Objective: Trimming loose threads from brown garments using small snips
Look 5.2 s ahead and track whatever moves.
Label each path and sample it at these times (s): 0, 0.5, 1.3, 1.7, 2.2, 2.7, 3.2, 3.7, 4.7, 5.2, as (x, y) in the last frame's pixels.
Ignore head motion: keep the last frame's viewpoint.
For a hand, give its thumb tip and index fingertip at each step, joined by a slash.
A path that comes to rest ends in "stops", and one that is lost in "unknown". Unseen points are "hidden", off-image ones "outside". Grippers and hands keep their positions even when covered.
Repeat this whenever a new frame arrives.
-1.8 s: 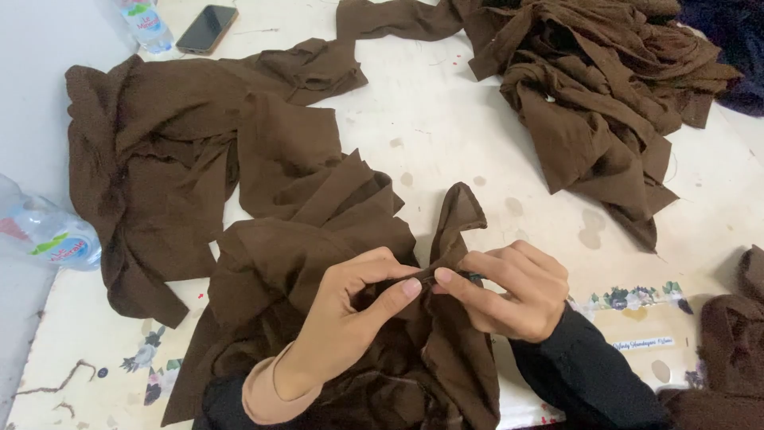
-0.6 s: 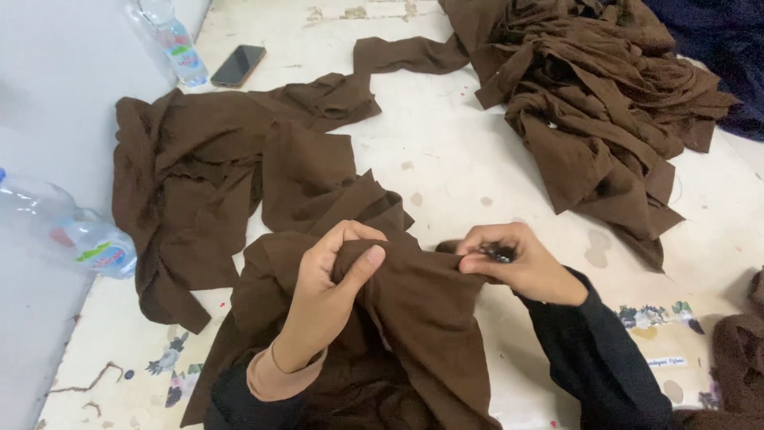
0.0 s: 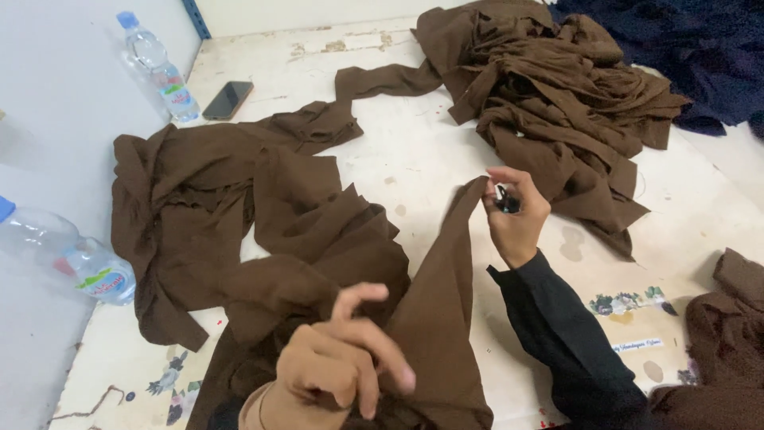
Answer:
small black and teal thread snips: (506, 199) (462, 288) (599, 233) (584, 344) (592, 351) (600, 333) (579, 354) (599, 356) (563, 343) (568, 334)
brown long-sleeved garment: (346, 305) (352, 312) (403, 232) (399, 272) (405, 273) (427, 280) (435, 276) (443, 275) (445, 270) (450, 271)
left hand: (348, 415)/(323, 407) outside/(429, 385) (413, 260)/(428, 253) (349, 352)/(341, 335) (344, 329)/(344, 304) (548, 333)/(545, 343) (545, 326)/(535, 356) (544, 343)/(516, 361) (532, 319)/(534, 332) (531, 323)/(533, 337)
right hand: (489, 180)/(490, 175) (449, 303)/(442, 288) (585, 222)/(585, 221) (569, 324)/(560, 327) (561, 349)/(556, 341) (577, 324)/(566, 330) (542, 337)/(546, 325) (585, 341)/(561, 358) (561, 345)/(558, 333) (563, 342)/(566, 326)

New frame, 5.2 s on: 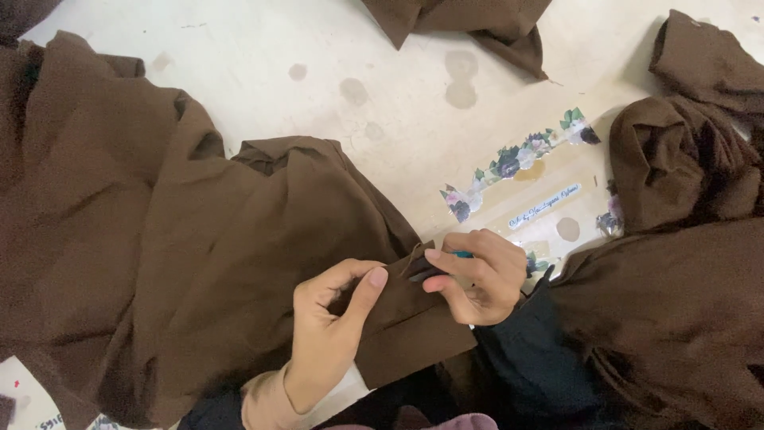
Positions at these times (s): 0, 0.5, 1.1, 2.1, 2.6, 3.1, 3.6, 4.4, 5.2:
small black and teal thread snips: (434, 269) (433, 272) (467, 266) (454, 264) (434, 274) (474, 292) (450, 287) (470, 305) (412, 309)
brown long-sleeved garment: (227, 245) (226, 245) (223, 250) (203, 265) (206, 265) (213, 263) (200, 265) (198, 266) (153, 280)
left hand: (381, 271)/(390, 287) (391, 276)/(404, 288) (391, 276)/(405, 291) (381, 282)/(388, 292) (383, 286)/(388, 294) (411, 310)/(415, 298) (380, 318)/(387, 333) (370, 311)/(376, 339) (383, 344)/(399, 329)
right hand: (429, 283)/(431, 257) (418, 287)/(422, 265) (440, 301)/(456, 245) (439, 273)/(444, 243) (417, 274)/(427, 259) (443, 267)/(430, 277) (434, 301)/(437, 267) (450, 284)/(421, 298) (372, 304)/(364, 297)

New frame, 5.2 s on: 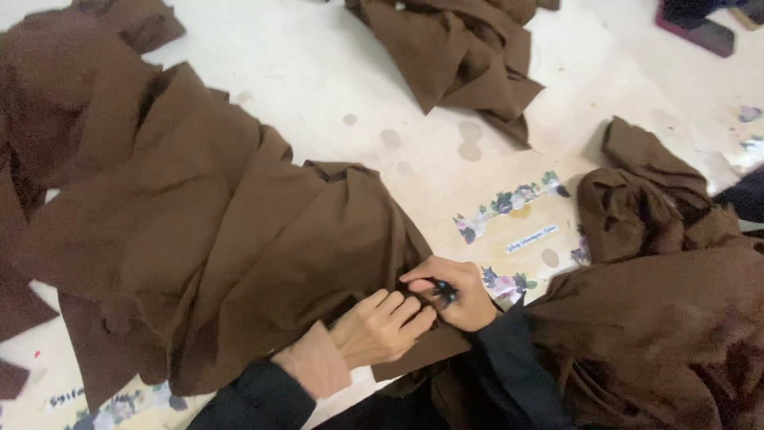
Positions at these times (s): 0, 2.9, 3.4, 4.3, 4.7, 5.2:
small black and teal thread snips: (443, 289) hidden hidden (342, 73) hidden hidden
brown long-sleeved garment: (66, 102) outside (10, 156) (268, 195) (226, 209) (291, 184)
left hand: (417, 318)/(430, 308) (51, 243)/(12, 242) (213, 262)/(209, 238) (89, 302)/outside (90, 296)/(15, 269) unknown

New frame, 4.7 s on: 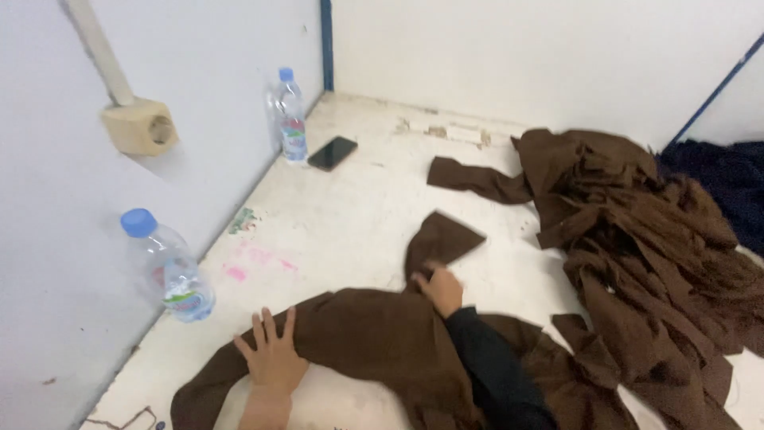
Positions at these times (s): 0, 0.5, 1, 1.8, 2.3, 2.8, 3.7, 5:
small black and teal thread snips: hidden hidden hidden hidden outside (487, 384) (515, 398) outside
brown long-sleeved garment: (400, 340) (489, 380) (505, 236) (445, 304) (431, 312) (424, 287) (422, 287) (425, 315)
right hand: (414, 275)/(425, 265) (708, 399)/(706, 337) outside outside/(555, 418) outside (492, 400)/(488, 371) (494, 381)/(493, 384) (502, 429)/(489, 424)

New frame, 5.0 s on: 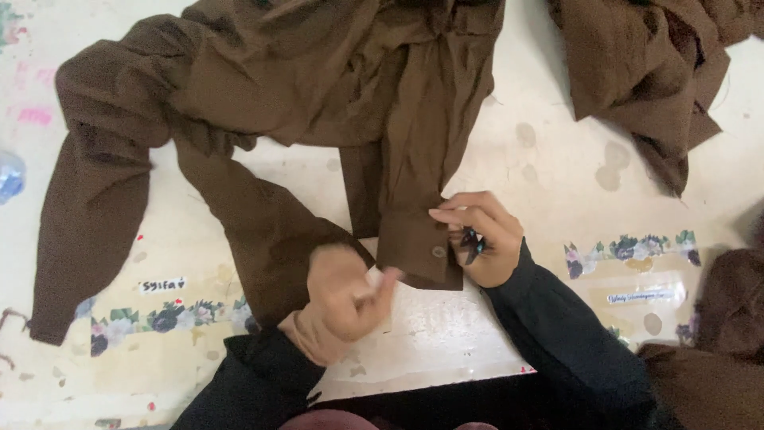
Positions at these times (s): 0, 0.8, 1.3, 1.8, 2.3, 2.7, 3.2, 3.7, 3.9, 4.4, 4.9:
small black and teal thread snips: (472, 244) (450, 272) (456, 287) (482, 265) (473, 257) (496, 253) (499, 258) (494, 290) (487, 252) (448, 253) (453, 256)
brown long-sleeved garment: (304, 90) (298, 102) (304, 108) (302, 108) (309, 106) (312, 93) (321, 88) (319, 92) stops
left hand: (405, 272)/(407, 281) (394, 241)/(395, 231) (404, 250)/(406, 238) (396, 249)/(398, 241) (408, 255)/(408, 242) (404, 251)/(402, 255) (402, 249)/(402, 234) (406, 255)/(404, 259) (399, 250)/(398, 225) (399, 253)/(401, 234) (402, 249)/(405, 239)
right hand: (447, 219)/(429, 217) (410, 266)/(407, 271) (435, 248)/(421, 243) (438, 265)/(440, 250) (471, 258)/(450, 252) (467, 269)/(454, 242) (463, 245)/(466, 264) (462, 259)/(448, 278) (464, 283)/(453, 225) (440, 266)/(442, 245) (441, 260)/(445, 241)

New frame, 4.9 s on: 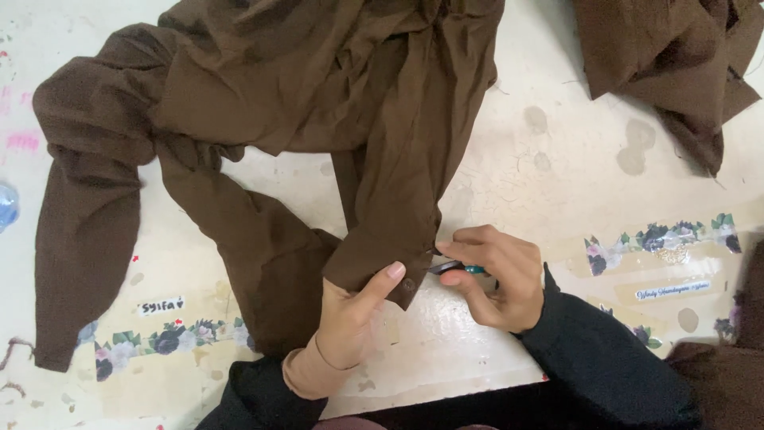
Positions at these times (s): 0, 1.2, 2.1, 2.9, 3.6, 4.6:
small black and teal thread snips: (457, 268) (436, 286) (453, 291) (492, 268) (466, 303) (485, 295)
brown long-sleeved garment: (289, 96) (278, 99) (274, 107) (273, 97) (290, 103) (292, 108)
left hand: (399, 263)/(402, 251) (399, 268)/(391, 277) (358, 244)/(342, 212) (370, 253)/(375, 215) (414, 297)/(441, 280) (414, 293)/(428, 280)
right hand: (444, 273)/(447, 250) (425, 292)/(423, 286) (426, 291)/(434, 276) (453, 245)/(444, 233) (427, 278)/(420, 265) (450, 272)/(440, 297)

